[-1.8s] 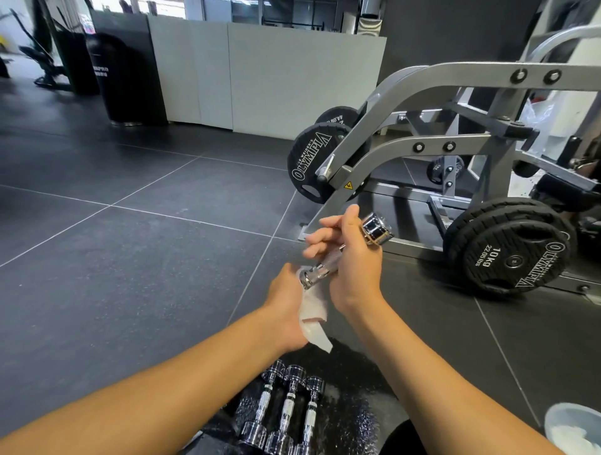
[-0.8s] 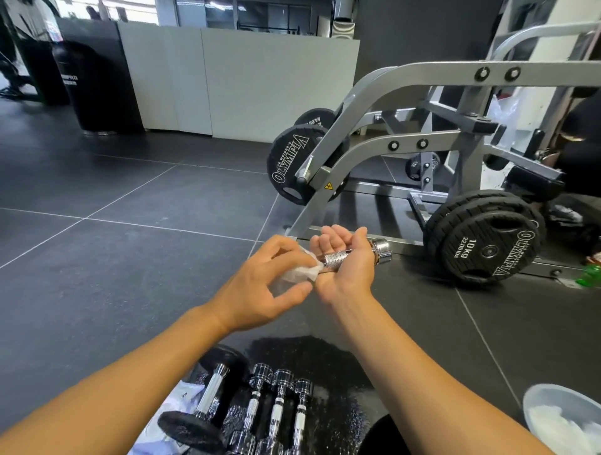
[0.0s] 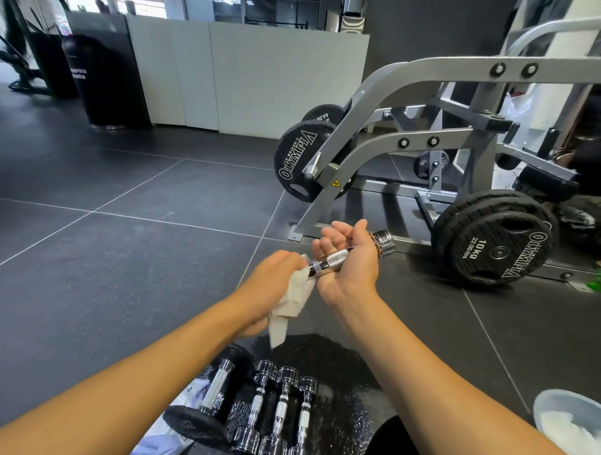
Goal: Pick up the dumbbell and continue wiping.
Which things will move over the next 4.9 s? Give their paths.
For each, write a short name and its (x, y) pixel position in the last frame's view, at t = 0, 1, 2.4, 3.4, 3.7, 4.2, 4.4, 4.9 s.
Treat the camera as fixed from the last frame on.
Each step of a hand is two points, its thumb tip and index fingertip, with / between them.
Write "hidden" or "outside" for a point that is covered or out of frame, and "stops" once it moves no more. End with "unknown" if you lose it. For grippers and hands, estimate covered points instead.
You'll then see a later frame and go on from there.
small chrome dumbbell: (337, 260) (343, 261) (345, 260) (323, 251) (334, 254) stops
white wet wipe: (292, 298) (292, 298) (299, 291) (293, 287) (293, 264) (298, 282) (293, 287) (290, 294)
left hand: (306, 261)/(306, 272) (308, 267)/(306, 269) (309, 296)/(305, 268) (287, 254)/(291, 262) (298, 259)/(290, 253) (298, 275)/(294, 264) (302, 254)/(296, 264) (307, 255)/(309, 271)
right hand: (359, 218)/(331, 225) (360, 219)/(337, 224) (362, 222)/(341, 225) (336, 205)/(308, 221) (347, 218)/(324, 226) (351, 221)/(331, 231) (354, 215)/(334, 224) (352, 206)/(329, 221)

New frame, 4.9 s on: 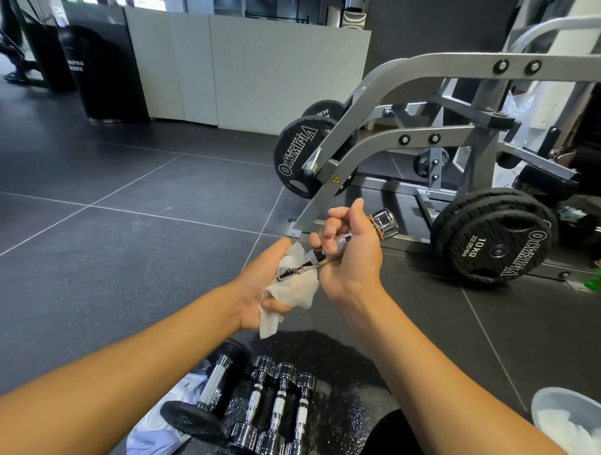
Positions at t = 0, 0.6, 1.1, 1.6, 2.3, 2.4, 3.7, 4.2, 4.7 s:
small chrome dumbbell: (336, 250) (313, 268) (299, 249) (306, 255) (288, 255) (294, 257) (323, 253) (327, 258) (322, 261)
white wet wipe: (289, 289) (282, 336) (276, 289) (277, 292) (282, 312) (280, 312) (294, 278) (287, 307) (305, 285)
left hand: (307, 250)/(309, 266) (318, 314)/(309, 324) (268, 251)/(278, 262) (278, 256)/(285, 260) (271, 265)/(280, 276) (272, 255)/(284, 276) (295, 269)/(291, 279) (299, 271)/(304, 299) (297, 280)/(301, 275)
right hand: (354, 201)/(330, 215) (288, 225)/(289, 264) (299, 196)/(280, 219) (313, 201)/(298, 222) (267, 213)/(264, 239) (279, 209)/(270, 234) (335, 207)/(317, 222) (342, 206)/(322, 224) (337, 217)/(321, 234)

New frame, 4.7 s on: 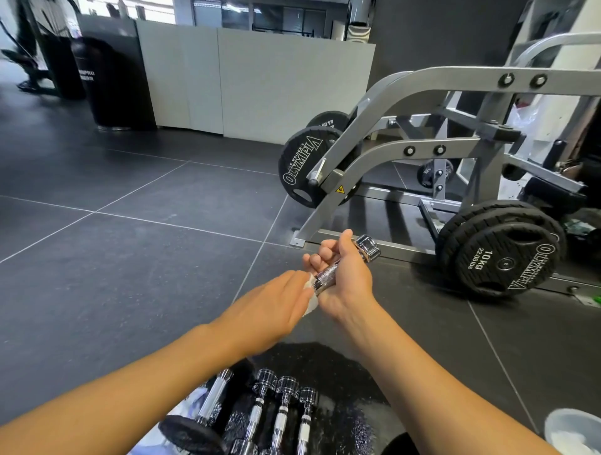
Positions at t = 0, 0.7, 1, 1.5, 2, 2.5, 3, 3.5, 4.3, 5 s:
small chrome dumbbell: (329, 274) (336, 273) (333, 270) (325, 275) (328, 268) (344, 263) (331, 265) (323, 268) (329, 292) (330, 380)
white wet wipe: (311, 298) (298, 293) (301, 303) (295, 338) (303, 300) (272, 312) (290, 316) (295, 313) (279, 287) (283, 318)
left hand: (303, 293)/(307, 288) (295, 264)/(300, 254) (311, 295)/(311, 278) (310, 311)/(307, 325) (309, 303)/(295, 302) (289, 284)/(290, 304) (289, 287)/(300, 298) (288, 288)/(301, 284) (270, 266)/(283, 270) (282, 299)/(291, 307)
right hand: (344, 229)/(328, 246) (348, 230)/(330, 246) (345, 229)/(323, 242) (325, 225)/(299, 244) (340, 221)/(314, 236) (365, 214)/(333, 223) (342, 214)/(316, 231) (318, 220)/(299, 238) (333, 248)/(326, 265) (318, 363)/(324, 364)

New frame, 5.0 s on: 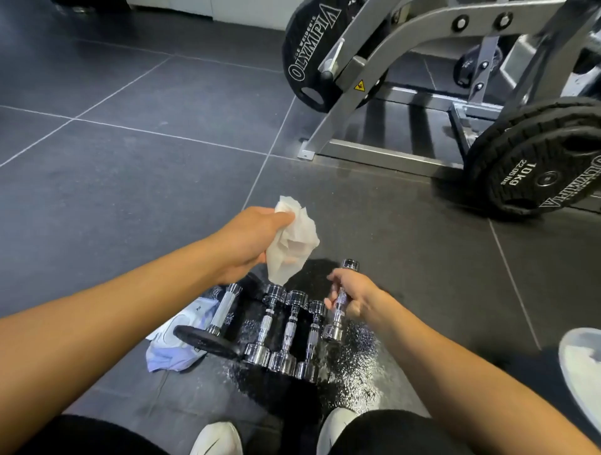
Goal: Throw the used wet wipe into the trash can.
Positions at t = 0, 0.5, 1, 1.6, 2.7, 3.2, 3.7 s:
small chrome dumbbell: (342, 300) (335, 347) stops
white wet wipe: (292, 240) (288, 241) (289, 238) (313, 220) (375, 206) (455, 223) outside
left hand: (290, 218)/(302, 228) (288, 222)/(301, 233) (288, 218)/(300, 229) (311, 204)/(325, 186) (364, 177)/(383, 179) (442, 206)/(456, 199) (516, 273)/(517, 275)
right hand: (329, 283)/(336, 284) (327, 344)/(331, 343) (328, 337)/(333, 339) (336, 203)/(323, 201) (406, 193)/(386, 164) (458, 228)/(459, 198) outside

